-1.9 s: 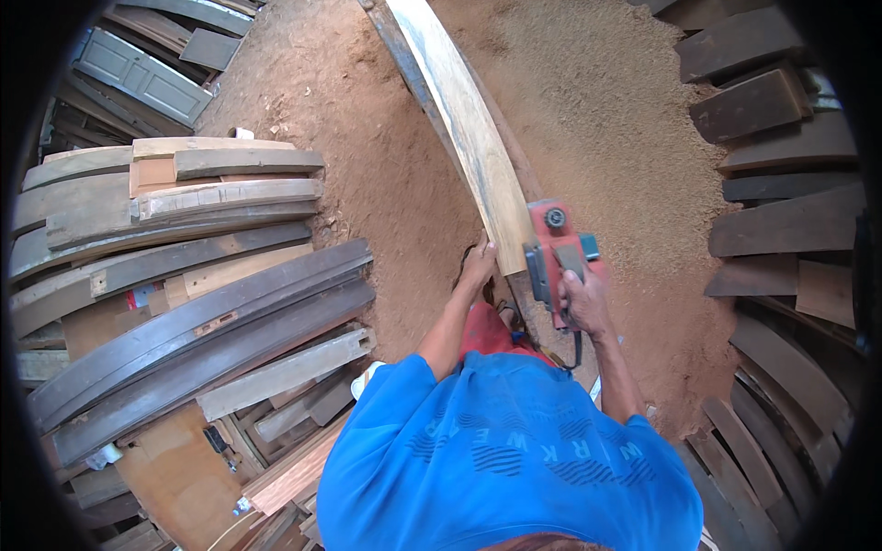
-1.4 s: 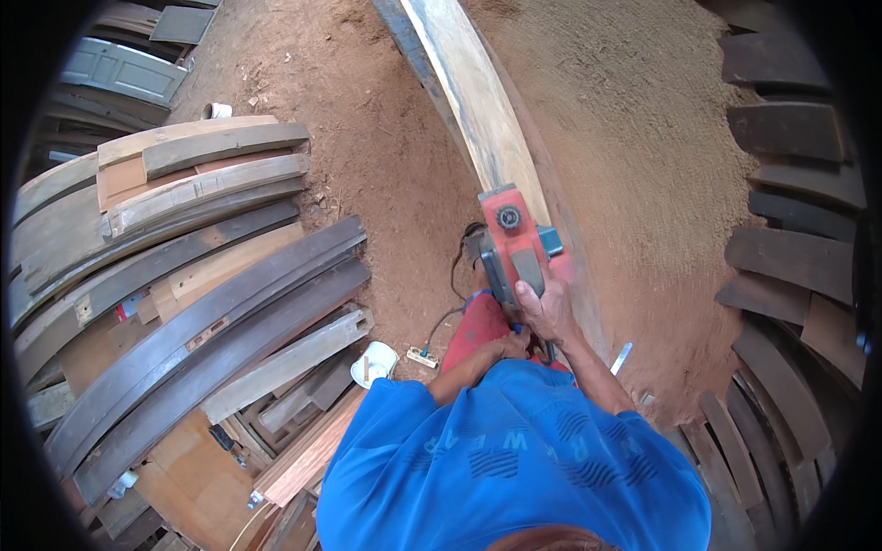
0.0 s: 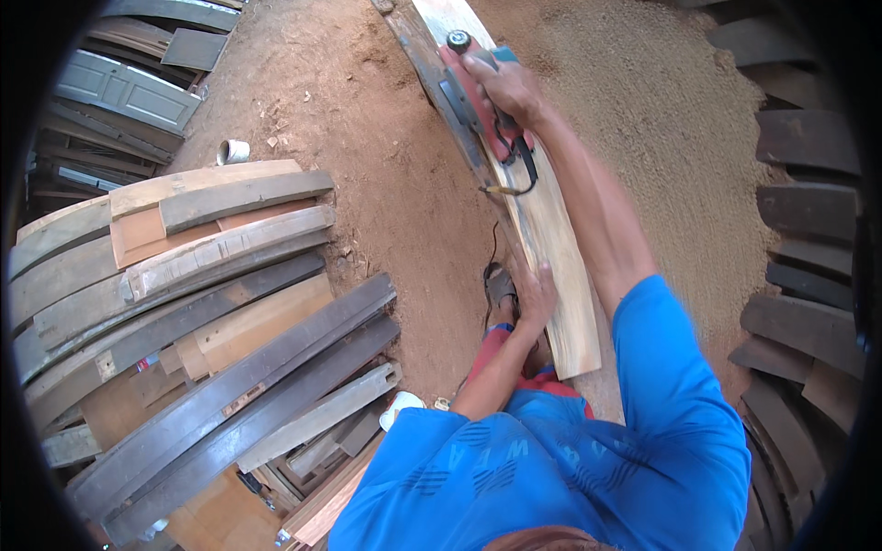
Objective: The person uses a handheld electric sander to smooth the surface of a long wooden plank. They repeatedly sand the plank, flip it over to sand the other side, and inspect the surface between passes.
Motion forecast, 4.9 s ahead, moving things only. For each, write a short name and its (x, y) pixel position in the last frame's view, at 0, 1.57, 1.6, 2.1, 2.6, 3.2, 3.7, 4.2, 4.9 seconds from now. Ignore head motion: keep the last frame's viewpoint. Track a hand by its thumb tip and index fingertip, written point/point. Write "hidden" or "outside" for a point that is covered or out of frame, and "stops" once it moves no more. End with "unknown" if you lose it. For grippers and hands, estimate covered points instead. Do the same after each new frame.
red handheld electric planer (sander): (481, 94) (522, 163) (529, 178) (563, 367) (505, 161) (469, 54) (548, 222) (479, 74) (568, 362)
long pale wooden plank: (524, 179) (526, 206) (526, 203) (516, 167) stops
left hand: (546, 263)/(515, 242) (551, 351)/(542, 322) (550, 352)/(541, 322) (547, 403)/(553, 390) (523, 342)/(522, 332) (495, 306)/(492, 304) (488, 339)/(485, 335) (490, 311)/(484, 306) (507, 380)/(503, 371)
right hand: (466, 61)/(480, 90) (520, 143)/(522, 163) (524, 164)/(525, 181) (564, 399)/(567, 380) (496, 148)/(503, 164) (463, 26)/(473, 52) (547, 251)/(553, 228) (458, 30)/(471, 55) (564, 389)/(583, 346)

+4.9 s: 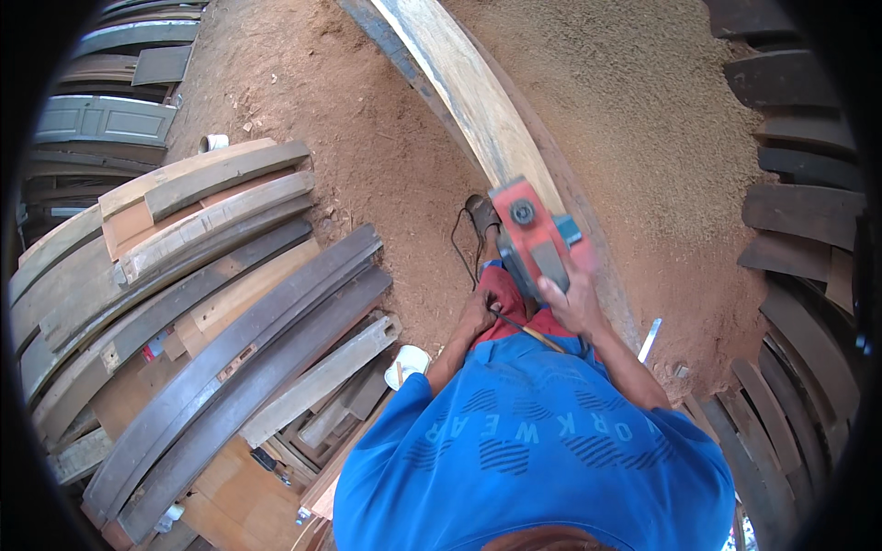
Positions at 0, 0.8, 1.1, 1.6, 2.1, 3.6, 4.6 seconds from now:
red handheld electric planer (sander): (539, 251) (543, 183) (586, 281) (479, 70) (545, 210) (613, 286) (600, 276)
long pale wooden plank: (481, 110) (481, 110) (472, 110) (474, 111) (475, 109) (431, 87) (441, 73)
left hand: (498, 306)/(493, 298) (460, 215)/(460, 206) (476, 195)/(500, 175) (490, 204)/(497, 193) (466, 191)/(491, 170) (467, 264)/(438, 246) (509, 232)/(534, 204)
right hand: (540, 281)/(554, 232) (545, 190)/(546, 189) (590, 313)/(594, 271) (461, 44)/(479, 72) (545, 231)/(554, 189) (611, 292)/(617, 269) (605, 287)/(603, 278)

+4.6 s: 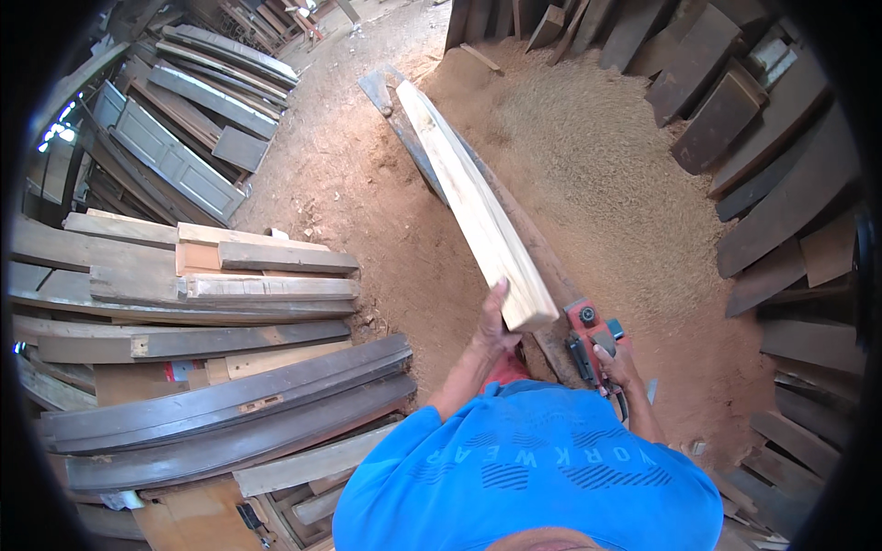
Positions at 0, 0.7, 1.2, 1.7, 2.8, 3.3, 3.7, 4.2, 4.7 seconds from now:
red handheld electric planer (sander): (593, 344) (592, 346) (592, 346) (592, 347) (590, 317) (553, 340) (494, 227) (501, 249) (531, 323)
long pale wooden plank: (466, 190) (490, 148) (448, 158) (433, 160) (473, 223) (476, 231) (474, 218) (481, 228) (482, 233)
left hand: (503, 279)/(525, 271) (455, 149)/(508, 139) (396, 191)/(474, 147) (379, 183)/(452, 143) (493, 307)/(506, 310) (484, 315)/(503, 307) (497, 321)/(510, 324) (483, 312)/(508, 305) (480, 314)/(509, 309)
right hand: (595, 349)/(597, 349) (593, 352)/(593, 351) (592, 353)/(595, 356) (593, 353)/(594, 357) (593, 323)/(591, 331) (558, 358)/(564, 339) (482, 216)/(493, 207) (493, 244)/(501, 256) (530, 340)/(540, 319)

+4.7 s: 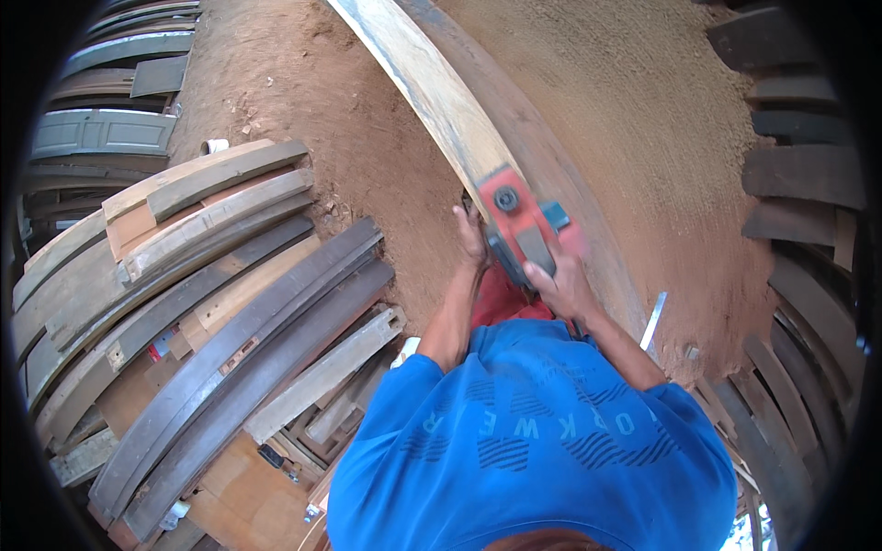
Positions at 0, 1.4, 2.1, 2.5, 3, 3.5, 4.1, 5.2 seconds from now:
red handheld electric planer (sander): (526, 237) (479, 136) outside (603, 194) (615, 261) (608, 256) (603, 245) (617, 305)
long pale wooden plank: (448, 110) (438, 87) (430, 72) (420, 76) (419, 69) (428, 68) (422, 91) (453, 74)
left hand: (454, 206)/(490, 194) (475, 208)/(504, 192) (505, 217)/(495, 205) (502, 232)/(465, 212) (484, 220)/(459, 200) (441, 213)/(393, 203) (497, 227)/(486, 225) (495, 207)/(502, 206)
right hand: (527, 265)/(536, 227) (490, 164)/(507, 145) (424, 1)/(425, 19) (595, 192)/(593, 191) (601, 245)/(601, 240) (601, 242)/(601, 244) (608, 246)/(609, 262) (598, 234)/(628, 200)

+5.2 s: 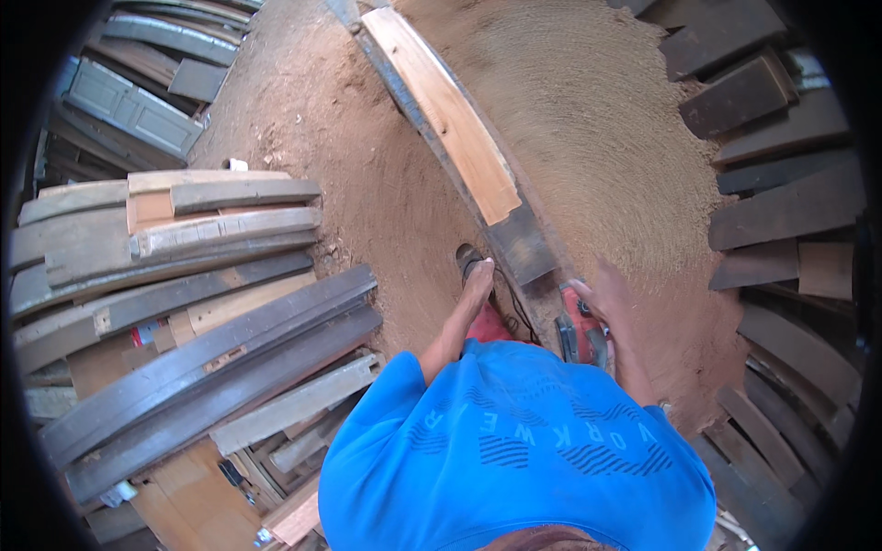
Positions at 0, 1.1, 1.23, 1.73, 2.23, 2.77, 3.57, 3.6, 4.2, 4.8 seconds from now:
red handheld electric planer (sander): (582, 328) (556, 326) (556, 326) (556, 326) (556, 326) (556, 326) (556, 326) (556, 326) (556, 326) (584, 324)
long pale wooden plank: (466, 141) (482, 132) (478, 132) (477, 134) (469, 131) (471, 129) (480, 136) (477, 135) (451, 157) (467, 157)
left hand: (486, 260)/(492, 262) (476, 281)/(477, 282) (475, 283)/(477, 285) (475, 276)/(477, 280) (475, 280)/(476, 280) (475, 280)/(477, 281) (478, 277)/(478, 277) (479, 276)/(479, 276) (439, 260)/(436, 257) (479, 237)/(481, 244)
right hand: (572, 283)/(601, 257) (528, 272)/(553, 218) (528, 272)/(554, 218) (542, 241)/(570, 198) (516, 259)/(546, 207) (516, 257)/(545, 206) (518, 261)/(548, 206) (518, 261)/(548, 207) (553, 275)/(561, 254) (589, 348)/(591, 337)

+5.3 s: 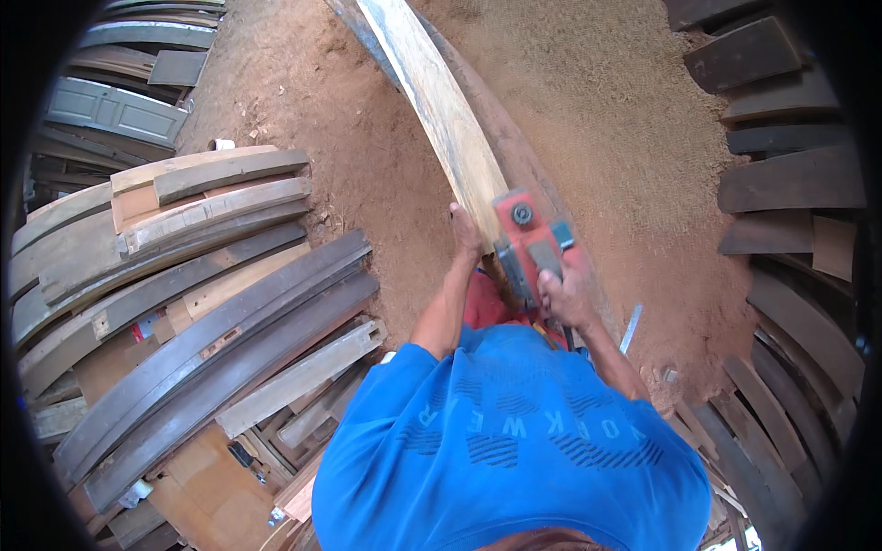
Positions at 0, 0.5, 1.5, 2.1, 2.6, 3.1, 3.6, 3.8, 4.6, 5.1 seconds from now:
red handheld electric planer (sander): (536, 255) (441, 83) (465, 178) (412, 59) (526, 247) (439, 79) (403, 23) (425, 77) (430, 111) (527, 142)
long pale wooden plank: (449, 117) (437, 95) (442, 102) (450, 118) (454, 132) (440, 100) (445, 102) (452, 121) (445, 114) (430, 104)
left hand: (451, 202)/(473, 196) (464, 221)/(479, 224) (441, 217)/(474, 205) (463, 222)/(485, 218) (449, 210)/(477, 201) (468, 224)/(482, 226) (474, 229)/(484, 227) (463, 217)/(486, 211) (441, 222)/(477, 220) (463, 222)/(477, 214)
right hand: (541, 273)/(539, 273) (445, 81)/(458, 94) (474, 215)/(491, 187) (399, 43)/(421, 68) (531, 295)/(537, 266) (439, 82)/(453, 87) outside/(408, 22) (419, 58)/(437, 80) (425, 101)/(435, 106) (545, 138)/(538, 143)

